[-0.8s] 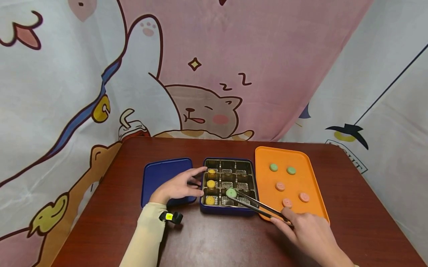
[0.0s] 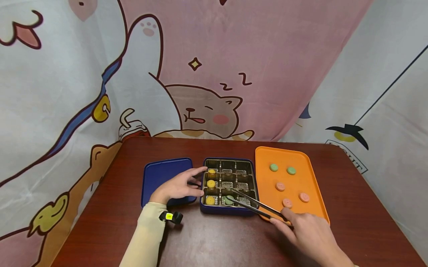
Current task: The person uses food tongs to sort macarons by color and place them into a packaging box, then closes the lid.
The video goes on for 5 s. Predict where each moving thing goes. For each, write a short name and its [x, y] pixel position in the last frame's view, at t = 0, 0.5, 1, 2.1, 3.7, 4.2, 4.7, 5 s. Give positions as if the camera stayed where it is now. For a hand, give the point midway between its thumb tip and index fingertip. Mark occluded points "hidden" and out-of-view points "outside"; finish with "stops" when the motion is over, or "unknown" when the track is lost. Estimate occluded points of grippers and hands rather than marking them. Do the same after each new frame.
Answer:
metal food tongs: [261, 207] [262, 205] [277, 194] [295, 184] stops
right hand: [285, 224] [282, 214] [297, 209] [316, 200] [309, 197] stops

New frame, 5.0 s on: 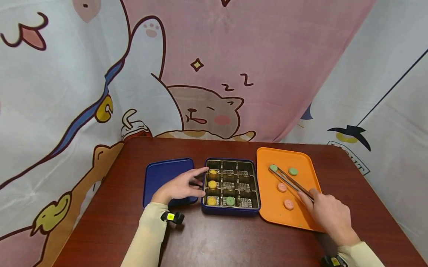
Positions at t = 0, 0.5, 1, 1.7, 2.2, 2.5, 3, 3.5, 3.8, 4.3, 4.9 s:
metal food tongs: [294, 184] [295, 184] [290, 182] [271, 186] [262, 191] [260, 193] [257, 195] [257, 194] [258, 194] [265, 191] [284, 184]
green macaron: [274, 168] [274, 167] [268, 163] [248, 168] [238, 174] [236, 176] [232, 180] [230, 185] stops
right hand: [311, 198] [313, 198] [309, 198] [292, 203] [285, 208] [283, 210] [280, 212] [281, 211] [281, 211] [286, 207] [303, 203]

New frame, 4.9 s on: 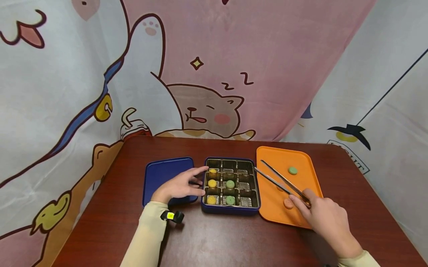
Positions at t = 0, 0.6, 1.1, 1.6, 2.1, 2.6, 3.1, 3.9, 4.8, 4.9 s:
metal food tongs: [284, 183] [295, 181] [302, 183] [306, 184] [310, 186] [311, 187] [311, 187] [311, 187] [296, 184] [294, 185]
green macaron: [293, 171] [293, 171] [293, 171] [293, 171] [293, 171] [293, 171] [293, 171] [294, 170] [276, 166] [274, 166]
right hand: [302, 202] [314, 200] [321, 200] [327, 199] [330, 200] [330, 201] [329, 201] [329, 202] [314, 200] [312, 200]

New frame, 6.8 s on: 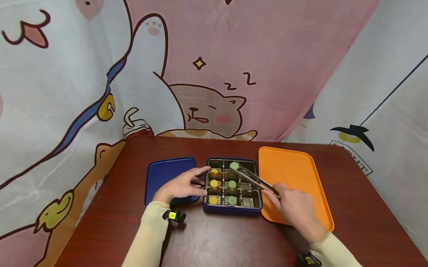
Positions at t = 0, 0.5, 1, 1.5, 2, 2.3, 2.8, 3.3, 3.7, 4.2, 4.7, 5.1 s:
metal food tongs: [256, 180] [256, 180] [263, 181] [275, 184] [291, 188] [300, 191] [307, 198] stops
right hand: [277, 196] [277, 196] [281, 194] [295, 201] [313, 205] [321, 208] [328, 214] stops

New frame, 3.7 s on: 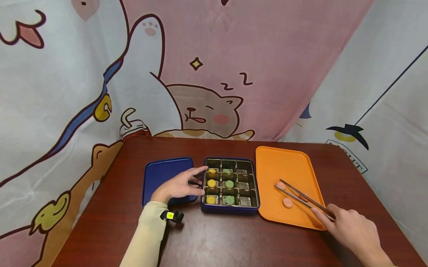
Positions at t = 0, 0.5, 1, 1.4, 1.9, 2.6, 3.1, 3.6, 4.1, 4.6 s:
metal food tongs: [305, 201] [305, 200] [305, 199] [304, 198] [303, 196] [291, 197] [279, 206] [276, 209] [277, 207] [288, 205]
pink macaron: [281, 185] [281, 184] [281, 183] [281, 181] [280, 178] [264, 179] [250, 190] [246, 202] stops
right hand: [327, 216] [326, 215] [325, 214] [325, 215] [325, 214] [312, 215] [302, 223] [300, 226] [300, 222] [311, 222]

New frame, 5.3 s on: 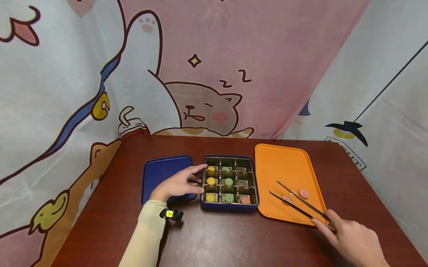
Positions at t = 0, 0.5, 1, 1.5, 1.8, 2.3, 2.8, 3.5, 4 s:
metal food tongs: [303, 207] [308, 211] [311, 214] [312, 215] [312, 215] [310, 212] [301, 204] [285, 194] [276, 192]
pink macaron: [287, 200] [287, 200] [287, 200] [287, 199] [287, 199] [285, 196] [276, 187] [261, 180] [251, 179]
right hand: [326, 224] [331, 227] [334, 232] [334, 233] [334, 233] [333, 231] [324, 221] [304, 203] [298, 205]

